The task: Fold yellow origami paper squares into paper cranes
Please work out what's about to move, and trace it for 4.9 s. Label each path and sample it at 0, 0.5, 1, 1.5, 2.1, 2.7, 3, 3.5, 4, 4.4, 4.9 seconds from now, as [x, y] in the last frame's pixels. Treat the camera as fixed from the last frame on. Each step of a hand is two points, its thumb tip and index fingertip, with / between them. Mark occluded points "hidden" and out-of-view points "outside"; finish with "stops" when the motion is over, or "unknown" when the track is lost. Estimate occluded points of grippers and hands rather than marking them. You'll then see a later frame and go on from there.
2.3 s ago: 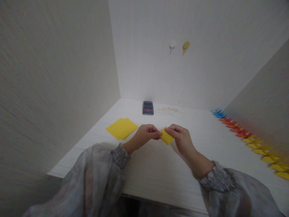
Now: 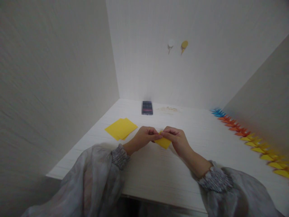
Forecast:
folded yellow origami paper: [163, 142] [159, 128] [160, 130] [158, 126] [158, 126] [157, 129] [157, 131] [160, 129] [166, 126] [161, 131] [160, 130]
left hand: [163, 136]/[159, 138] [156, 125]/[153, 130] [161, 136]/[159, 133] [161, 133]/[158, 129] [161, 133]/[152, 124] [160, 137]/[154, 128] [160, 139]/[154, 129] [160, 137]/[154, 127] [156, 129]/[151, 122] [158, 131]/[152, 123] [159, 135]/[152, 122]
right hand: [162, 133]/[163, 136] [159, 131]/[158, 131] [162, 132]/[162, 134] [159, 133]/[160, 135] [164, 130]/[162, 135] [159, 134]/[161, 139] [159, 136]/[162, 141] [163, 133]/[164, 139] [169, 129]/[170, 134] [160, 136]/[161, 139] [161, 133]/[160, 139]

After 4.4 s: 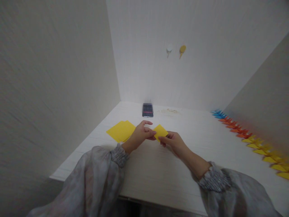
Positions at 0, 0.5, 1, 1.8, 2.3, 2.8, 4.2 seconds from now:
folded yellow origami paper: [160, 133] [159, 131] [158, 130] [159, 141] [158, 144] [159, 142] [156, 142]
left hand: [157, 132]/[152, 125] [158, 137]/[152, 124] [158, 135]/[151, 123] [158, 145]/[160, 141] [154, 148]/[155, 150] [155, 145]/[154, 148] [154, 138]/[156, 139]
right hand: [159, 138]/[160, 141] [160, 134]/[159, 140] [172, 126]/[170, 131] [162, 140]/[157, 141] [166, 145]/[157, 144] [174, 143]/[165, 143] [158, 146]/[157, 146]

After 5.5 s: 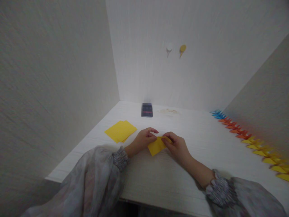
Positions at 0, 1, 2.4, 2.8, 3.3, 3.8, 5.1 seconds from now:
left hand: [158, 138]/[158, 134] [160, 138]/[158, 133] [159, 140]/[158, 136] [159, 141]/[157, 135] [160, 141]/[157, 136] [160, 142]/[157, 136] [161, 144]/[157, 144]

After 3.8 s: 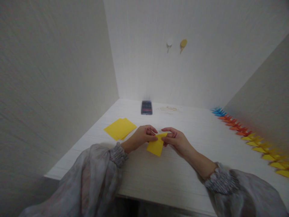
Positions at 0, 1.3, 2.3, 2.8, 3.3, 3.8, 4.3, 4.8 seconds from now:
left hand: [159, 139]/[157, 133] [160, 141]/[156, 141] [160, 142]/[156, 141] [161, 143]/[158, 142] [158, 141]/[154, 139] [161, 140]/[157, 141] stops
right hand: [162, 139]/[163, 131] [162, 136]/[161, 137] [170, 128]/[168, 131] [159, 139]/[159, 139] [171, 129]/[172, 131] [160, 137]/[160, 139] [165, 134]/[166, 136] [161, 136]/[161, 140]

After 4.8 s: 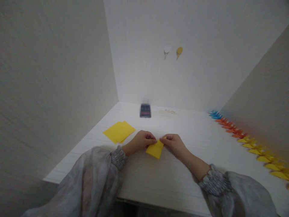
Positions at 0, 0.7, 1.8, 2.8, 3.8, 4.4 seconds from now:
folded yellow origami paper: [155, 149] [157, 153] [158, 153] [157, 152] [159, 140] [160, 142]
left hand: [158, 142]/[156, 142] [157, 147]/[155, 148] [156, 147]/[154, 150] [154, 146]/[148, 150] [156, 136]/[157, 136] [159, 141]/[155, 133]
right hand: [160, 139]/[160, 143] [163, 141]/[159, 135] [164, 146]/[158, 142] [161, 145]/[158, 142] [165, 143]/[161, 142] [161, 140]/[161, 134]

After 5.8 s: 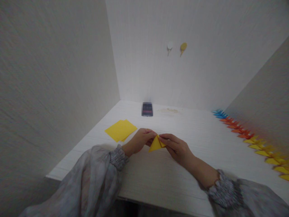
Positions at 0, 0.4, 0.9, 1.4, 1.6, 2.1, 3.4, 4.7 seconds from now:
right hand: [167, 144]/[157, 139] [167, 144]/[157, 137] [165, 144]/[156, 137] [168, 137]/[161, 132] [161, 138]/[158, 141] [160, 140]/[159, 143] [164, 139]/[164, 138] [168, 134]/[163, 136]

